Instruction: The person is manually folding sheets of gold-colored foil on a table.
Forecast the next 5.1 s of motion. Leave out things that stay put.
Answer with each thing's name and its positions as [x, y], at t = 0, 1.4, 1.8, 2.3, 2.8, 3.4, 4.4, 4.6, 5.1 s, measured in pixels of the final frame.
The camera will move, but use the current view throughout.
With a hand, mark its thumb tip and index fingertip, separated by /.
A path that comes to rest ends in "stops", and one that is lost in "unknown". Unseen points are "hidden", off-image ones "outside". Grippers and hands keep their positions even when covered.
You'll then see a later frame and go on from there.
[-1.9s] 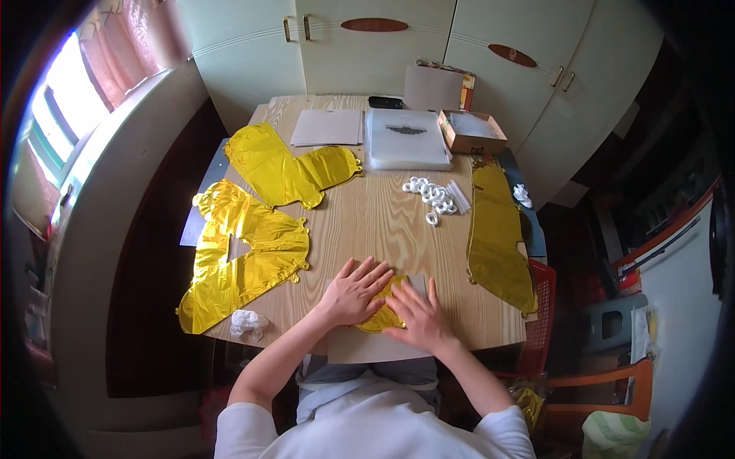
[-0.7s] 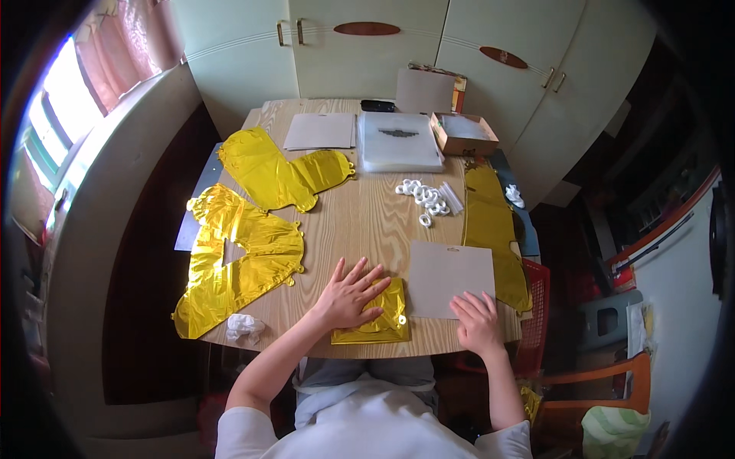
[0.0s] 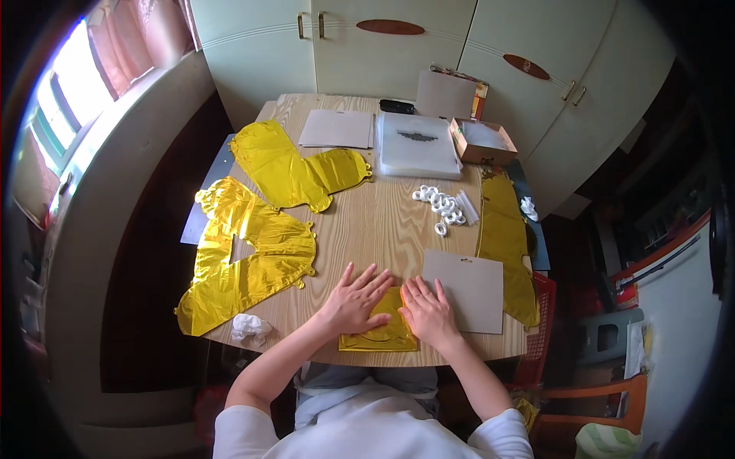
folded gold foil balloon: [379, 320] [371, 344] [371, 344] [351, 332] [325, 319] [367, 326] stops
gray cardboard backing card: [463, 291] [463, 291] [463, 291] [463, 291] [404, 308] [378, 319] stops
left hand: [390, 318]/[389, 276] [373, 364]/[378, 348] [374, 366]/[381, 344] [320, 327]/[346, 323] [293, 321]/[318, 311] [347, 325]/[366, 319] [341, 341]/[334, 310] [374, 347]/[363, 305] [374, 357]/[359, 305]
right hand: [402, 309]/[405, 286] [359, 337]/[350, 314] [363, 332]/[352, 306] [418, 324]/[404, 295] [386, 332]/[384, 309] [428, 331]/[418, 317] [397, 336]/[385, 292] [397, 339]/[383, 292] [409, 350]/[383, 293]

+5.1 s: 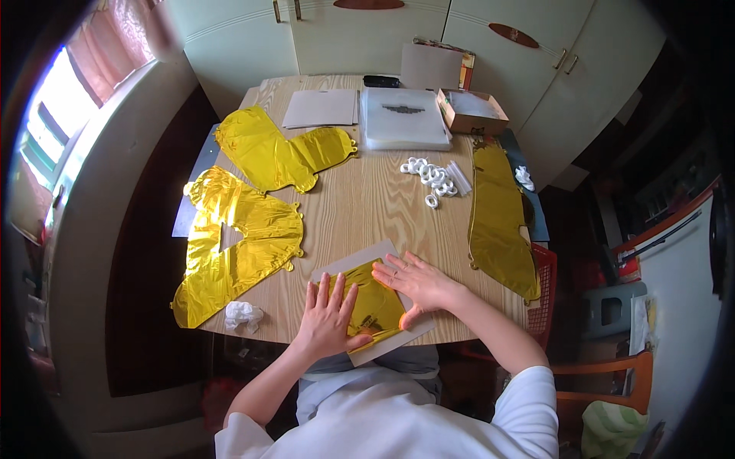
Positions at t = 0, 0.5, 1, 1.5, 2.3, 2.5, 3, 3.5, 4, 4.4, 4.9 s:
folded gold foil balloon: [365, 304] [366, 305] [363, 312] [354, 331] [329, 311] [318, 312] [339, 329] [340, 322] [339, 315] [340, 316] [344, 312]
gray cardboard backing card: [371, 301] [371, 301] [367, 307] [359, 324] [335, 301] [324, 303] [345, 322] [346, 315] [345, 308] stops
clear plastic bag with printed warning: [403, 115] [403, 115] [403, 115] [403, 115] [409, 117] [384, 125] [372, 219] [371, 228] [378, 231] [379, 240] [378, 254]
left hand: [370, 338]/[351, 285] [364, 348]/[338, 285] [344, 361]/[328, 344] [342, 353]/[351, 348] [319, 336]/[324, 328] [312, 336]/[317, 328] [327, 349]/[337, 344] [327, 341]/[337, 335] [330, 336]/[338, 330] [336, 337]/[344, 330] [344, 332]/[352, 325]
right hand: [406, 329]/[376, 271] [407, 329]/[377, 268] [406, 332]/[372, 271] [386, 310]/[353, 266] [408, 122]/[409, 117] [379, 137]/[380, 137] [366, 254]/[369, 240] [373, 255]/[370, 252] [376, 265]/[376, 262] [373, 272]/[371, 268] [367, 287]/[367, 283]

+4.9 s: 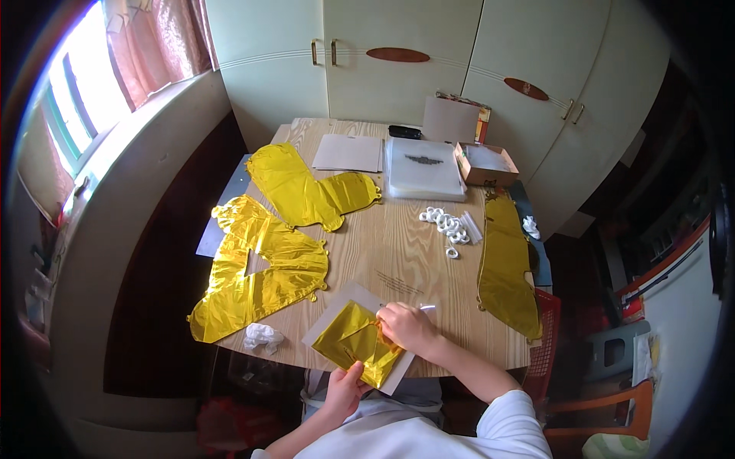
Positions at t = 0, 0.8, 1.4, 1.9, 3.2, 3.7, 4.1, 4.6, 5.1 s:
folded gold foil balloon: [358, 343] [361, 350] [362, 361] [365, 350] [369, 337] [379, 331] [379, 331] [385, 328] [387, 327]
gray cardboard backing card: [363, 337] [368, 344] [366, 353] [368, 343] [371, 331] [381, 326] [381, 325] [386, 322] [388, 320]
clear plastic bag with printed warning: [396, 291] [379, 314] [374, 332] [371, 336] [372, 329] [382, 326] [380, 325] [386, 324] [389, 322]
left hand: [357, 362]/[365, 356] [362, 373]/[370, 367] [347, 388]/[353, 383] [356, 384]/[360, 385] [358, 381]/[370, 376] [368, 381]/[382, 377] [353, 383]/[356, 372] [346, 357]/[352, 349] [350, 360]/[353, 353]
right hand: [382, 322]/[383, 318] [369, 335]/[370, 335] [362, 359]/[363, 360] [361, 369]/[362, 369] [370, 369]/[367, 355] [379, 365]/[379, 351] [394, 368]/[391, 350] [402, 364]/[396, 353] [405, 364]/[399, 352]

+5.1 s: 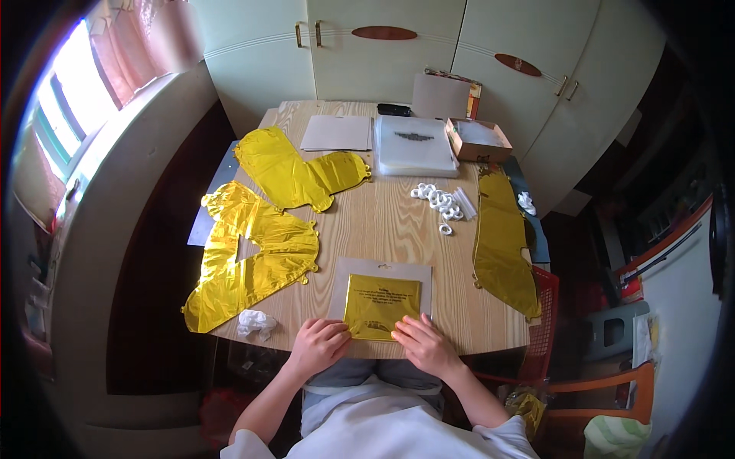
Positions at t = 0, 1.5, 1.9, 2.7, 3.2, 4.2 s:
folded gold foil balloon: [382, 308] [383, 294] [381, 290] [377, 296] [378, 297] [384, 279]
gray cardboard backing card: [382, 301] [381, 286] [379, 282] [376, 289] [376, 290] [382, 274]
clear plastic bag with printed warning: [382, 302] [382, 288] [381, 284] [377, 290] [377, 291] [384, 279]
small white ribbon coil: [446, 229] [446, 229] [443, 231] [404, 320] [395, 314] [387, 315]
left hand: [345, 343]/[348, 336] [380, 327]/[379, 296] [374, 325]/[377, 305] [367, 330]/[377, 312] [365, 328]/[375, 314] [361, 304]/[366, 292]
right hand: [402, 346]/[396, 333] [423, 249]/[427, 237] [443, 236]/[445, 233] [410, 325]/[409, 321] [400, 330]/[397, 317] [396, 328]/[394, 323]

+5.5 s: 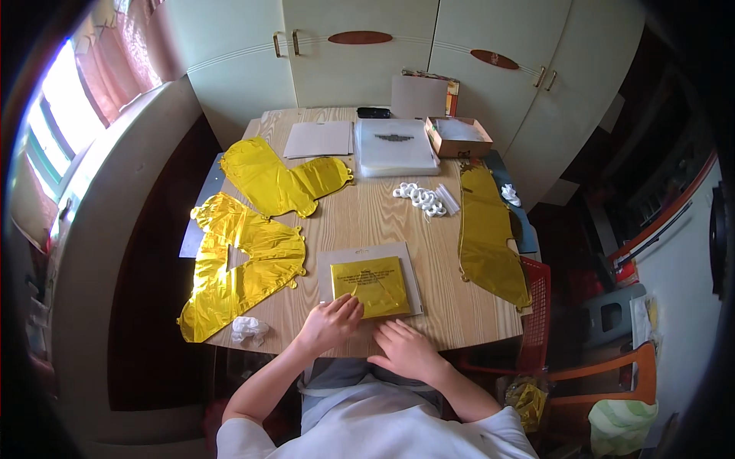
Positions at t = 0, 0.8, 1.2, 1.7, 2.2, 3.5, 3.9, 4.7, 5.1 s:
folded gold foil balloon: [370, 287] [369, 288] [369, 288] [369, 288] [369, 288] [360, 280] [343, 282] stops
gray cardboard backing card: [369, 281] [367, 281] [367, 281] [367, 281] [367, 281] [359, 279] [351, 281] stops
clear plastic bag with printed warning: [370, 282] [368, 282] [368, 282] [368, 282] [368, 282] [361, 280] [352, 281] stops
translucent plastic straw: hidden [445, 193] [447, 217] [423, 315] [427, 301] [388, 283] stops
right hand: [371, 359]/[374, 331] [447, 203]/[448, 203] [444, 234]/[446, 226] [416, 341]/[416, 337] [418, 328]/[420, 321] [383, 333]/[382, 323] [334, 344]/[337, 339] [344, 354]/[346, 350] [341, 355]/[345, 351]

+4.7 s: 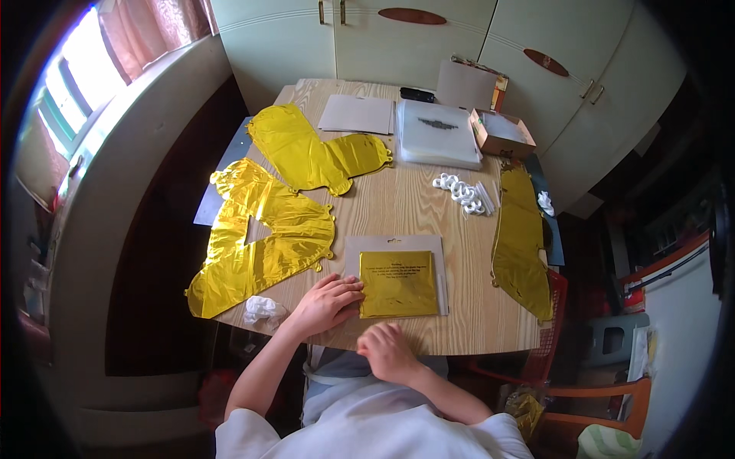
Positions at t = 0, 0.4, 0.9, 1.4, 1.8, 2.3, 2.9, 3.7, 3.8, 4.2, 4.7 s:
folded gold foil balloon: [397, 283] [397, 283] [397, 283] [397, 283] [431, 302] [431, 303] [432, 302] [429, 304] [429, 306] [430, 311] [423, 312]
gray cardboard backing card: [394, 277] [394, 277] [394, 277] [394, 277] [416, 299] [416, 300] [416, 300] [414, 300] [414, 301] stops
clear plastic bag with printed warning: [395, 278] [395, 278] [395, 278] [395, 278] [418, 299] [417, 301] [417, 300] [415, 300] [416, 301] stops
translucent plastic straw: [442, 289] [442, 289] [442, 289] [442, 289] [469, 309] hidden hidden hidden hidden hidden hidden
left hand: [355, 313]/[362, 295] [364, 323]/[370, 307] [363, 325]/[371, 309] [359, 341]/[367, 318] [352, 353]/[356, 340] [349, 341]/[350, 340] [353, 339]/[356, 339] [347, 337]/[343, 342] [348, 337]/[344, 341] [349, 337]/[348, 334] [346, 336]/[347, 331]
right hand: [363, 347]/[366, 344] [358, 347]/[364, 344] [403, 360]/[412, 359] [459, 369]/[474, 340] [445, 364]/[449, 341] [446, 345]/[454, 344] [444, 339]/[452, 345] [443, 331]/[452, 338] stops

